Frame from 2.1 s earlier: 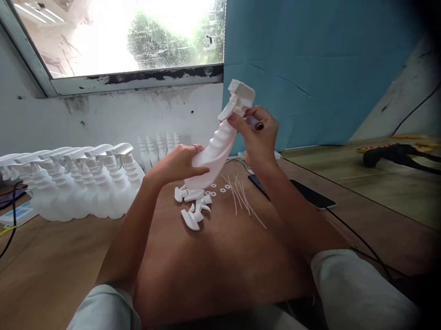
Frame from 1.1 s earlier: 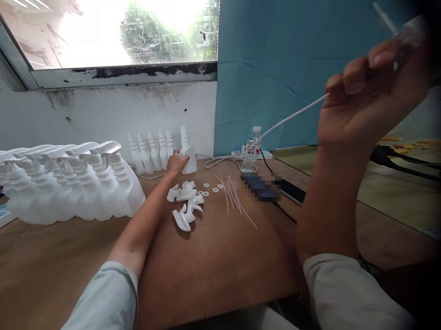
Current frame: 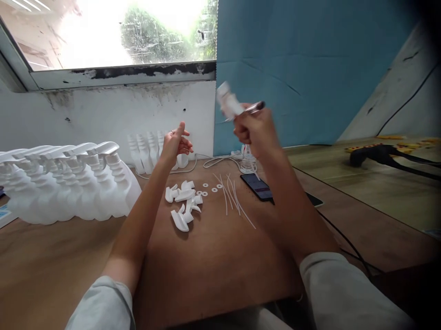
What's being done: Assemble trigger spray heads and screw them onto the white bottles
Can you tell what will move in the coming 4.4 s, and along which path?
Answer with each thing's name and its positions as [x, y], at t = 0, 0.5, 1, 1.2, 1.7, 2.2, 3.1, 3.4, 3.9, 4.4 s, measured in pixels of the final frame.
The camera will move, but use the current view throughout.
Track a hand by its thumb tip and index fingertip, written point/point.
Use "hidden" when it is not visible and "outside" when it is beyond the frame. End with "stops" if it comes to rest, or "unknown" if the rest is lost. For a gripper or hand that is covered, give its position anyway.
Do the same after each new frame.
white trigger spray head: [228, 101] [190, 149] [181, 145] [184, 150] [186, 156] [188, 158] [183, 155] [183, 156] [182, 155] [181, 151]
small metal screwdriver: [248, 111] [208, 142] [225, 154] [226, 153] [216, 139] [208, 151] [209, 144] [208, 147] [207, 145] [204, 143]
left hand: [184, 121]/[189, 135] [195, 143]/[190, 143] [179, 138]/[184, 139] [190, 136]/[187, 145] [191, 145]/[188, 148] [194, 149]/[192, 152] [192, 146]/[187, 152] [192, 148]/[190, 154] [191, 148]/[188, 153] [183, 138]/[184, 148]
right hand: [229, 103]/[234, 117] [190, 153]/[202, 155] [214, 160]/[221, 161] [217, 155]/[225, 157] [206, 135]/[208, 140] [206, 154]/[203, 155] [210, 140]/[213, 143] [204, 146]/[208, 148] [206, 140]/[210, 143] [201, 143]/[201, 143]

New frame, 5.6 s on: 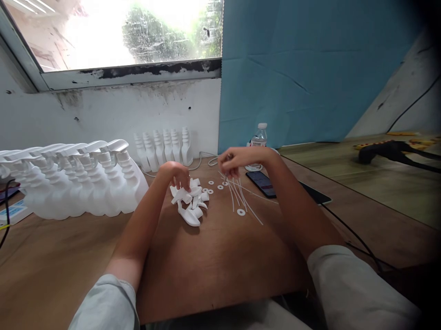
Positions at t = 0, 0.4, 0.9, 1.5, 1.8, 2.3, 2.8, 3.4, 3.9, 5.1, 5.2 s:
white plastic bottle: [134, 182] [134, 182] [134, 182] [136, 185] [137, 186] [194, 204] [212, 157] [206, 149] [175, 149] [199, 144] [194, 135]
white trigger spray head: [181, 195] [169, 210] stops
white trigger spray head: [117, 147] [117, 147] [117, 147] [119, 146] [127, 139] [199, 136] [236, 95] [269, 75] [376, 49] [372, 20] [305, 47]
small metal screwdriver: [227, 161] [234, 186] [223, 192] [223, 193] [221, 171] [220, 143] [258, 114] [278, 110] [316, 106] [333, 95] [306, 108]
thin white dip tube: hidden hidden hidden hidden hidden hidden hidden hidden [260, 90] [295, 115] [298, 136]
small white ring gasket: [241, 212] [241, 212] [222, 215] [223, 216] [222, 195] stops
left hand: [193, 177]/[192, 175] [179, 164]/[178, 153] [111, 138]/[104, 131] [124, 152]/[120, 143] [122, 135]/[122, 128] [191, 127]/[188, 112] [209, 170]/[209, 158] [191, 147]/[197, 143] [167, 143]/[173, 146] [202, 155]/[192, 154] [202, 150]/[193, 152]
right hand: [223, 175]/[226, 175] [237, 202]/[239, 200] [222, 201]/[221, 200] [222, 203]/[223, 204] [212, 179]/[219, 181] [193, 155]/[194, 140] [229, 115]/[236, 110] [250, 105]/[239, 105] [329, 84]/[346, 60] [365, 49]/[325, 61] [317, 66]/[299, 90]

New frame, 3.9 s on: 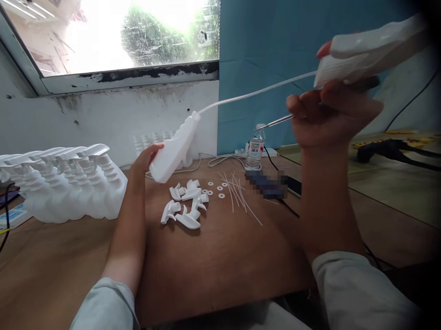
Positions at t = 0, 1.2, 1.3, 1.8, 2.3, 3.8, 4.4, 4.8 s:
white plastic bottle: [174, 151] [197, 145] [193, 137] stops
white trigger spray head: [365, 53] [361, 25] [298, 51] [199, 132] [197, 136] [192, 152] stops
small metal screwdriver: [310, 108] [327, 97] [301, 110] [217, 139] [223, 139] [216, 143] [216, 144] [220, 142]
thin white dip tube: [255, 93] [290, 117] [293, 137] hidden hidden [225, 199] stops
left hand: [166, 145]/[171, 148] [201, 156]/[192, 155] [200, 151]/[192, 153] [198, 120]/[195, 128] [202, 133]/[194, 131] [197, 139]/[195, 142] [194, 142]/[192, 145] [199, 146]/[195, 151]
right hand: [321, 87]/[337, 64] [355, 53]/[317, 64] [310, 69]/[294, 92] [200, 135]/[204, 145] [201, 138]/[211, 148] [208, 145]/[209, 147] [207, 145]/[212, 149] [214, 142]/[219, 146]

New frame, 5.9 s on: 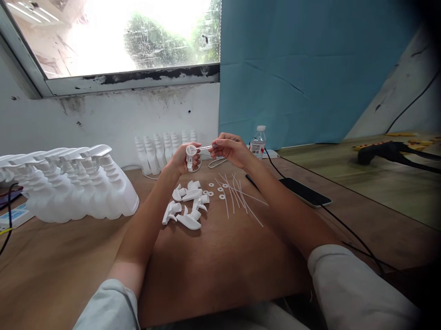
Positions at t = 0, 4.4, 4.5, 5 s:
white plastic bottle: [122, 187] [227, 160] [216, 163] [201, 170]
white trigger spray head: [191, 154] [161, 196] stops
white trigger spray head: [100, 151] [244, 95] [234, 102] [271, 89]
small metal screwdriver: [216, 146] [248, 116] [240, 121] [229, 103]
left hand: [200, 146]/[197, 152] [243, 298]/[263, 234] [238, 209]/[232, 165] [189, 163]/[199, 156]
right hand: [217, 142]/[218, 146] [232, 100]/[242, 113] [223, 106]/[234, 118] [238, 102]/[223, 112]

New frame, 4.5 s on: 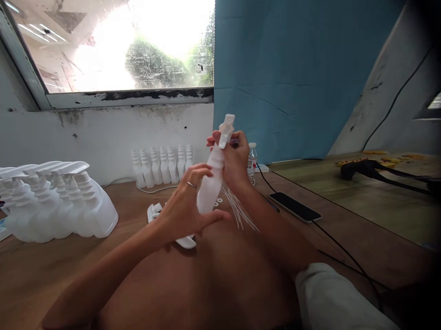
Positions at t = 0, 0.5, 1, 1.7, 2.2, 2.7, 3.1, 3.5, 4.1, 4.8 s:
white plastic bottle: [211, 182] [197, 188] [187, 178] [196, 166] [200, 161] [200, 161] [198, 166] stops
white trigger spray head: [227, 129] [255, 124] [412, 63] [363, 73] [325, 81] [301, 86] [199, 170] [189, 238] [183, 242] [185, 245]
small metal screwdriver: [233, 143] [223, 128] [344, 84] [310, 94] [274, 105] [275, 114] [220, 171] [220, 204] [239, 191] [221, 240]
thin white dip tube: hidden hidden [278, 144] [267, 150] [256, 158] [267, 171] [262, 206] [256, 248] [245, 233] [245, 233]
left hand: [232, 229]/[226, 184] [186, 180]/[195, 172] [182, 171]/[184, 174] unknown
right hand: [218, 129]/[228, 140] [230, 129]/[217, 135] [404, 93]/[430, 77] [341, 90]/[327, 79] [305, 85]/[294, 89] [285, 99]/[271, 103] [204, 169]/[208, 177] [206, 207]/[203, 208] [233, 181]/[220, 186] [206, 233]/[217, 249]

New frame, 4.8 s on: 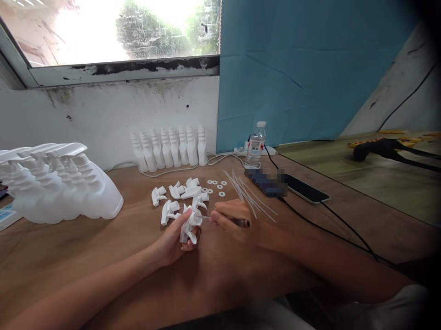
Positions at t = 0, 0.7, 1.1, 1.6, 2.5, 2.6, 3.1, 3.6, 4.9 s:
white trigger spray head: [191, 225] [191, 226] [189, 226] [191, 228] [189, 224] [189, 223] [189, 226] [188, 225] [199, 236]
small metal screwdriver: [229, 220] [228, 211] [225, 212] [232, 217] [231, 236] [230, 238] [228, 241] [227, 242] [235, 190]
left hand: [193, 209]/[196, 224] [193, 210]/[194, 228] [191, 209]/[194, 223] [193, 211]/[195, 225] [192, 209]/[191, 224] [191, 209]/[191, 224] [191, 209]/[193, 223] [190, 209]/[193, 223] [201, 239]/[207, 231]
right hand: [213, 213]/[225, 228] [217, 199]/[217, 218] [218, 198]/[210, 218] [218, 209]/[221, 230] [222, 236]/[214, 243] [221, 237]/[213, 242] [219, 242]/[211, 245] [222, 245]/[209, 245] [228, 190]/[226, 198]

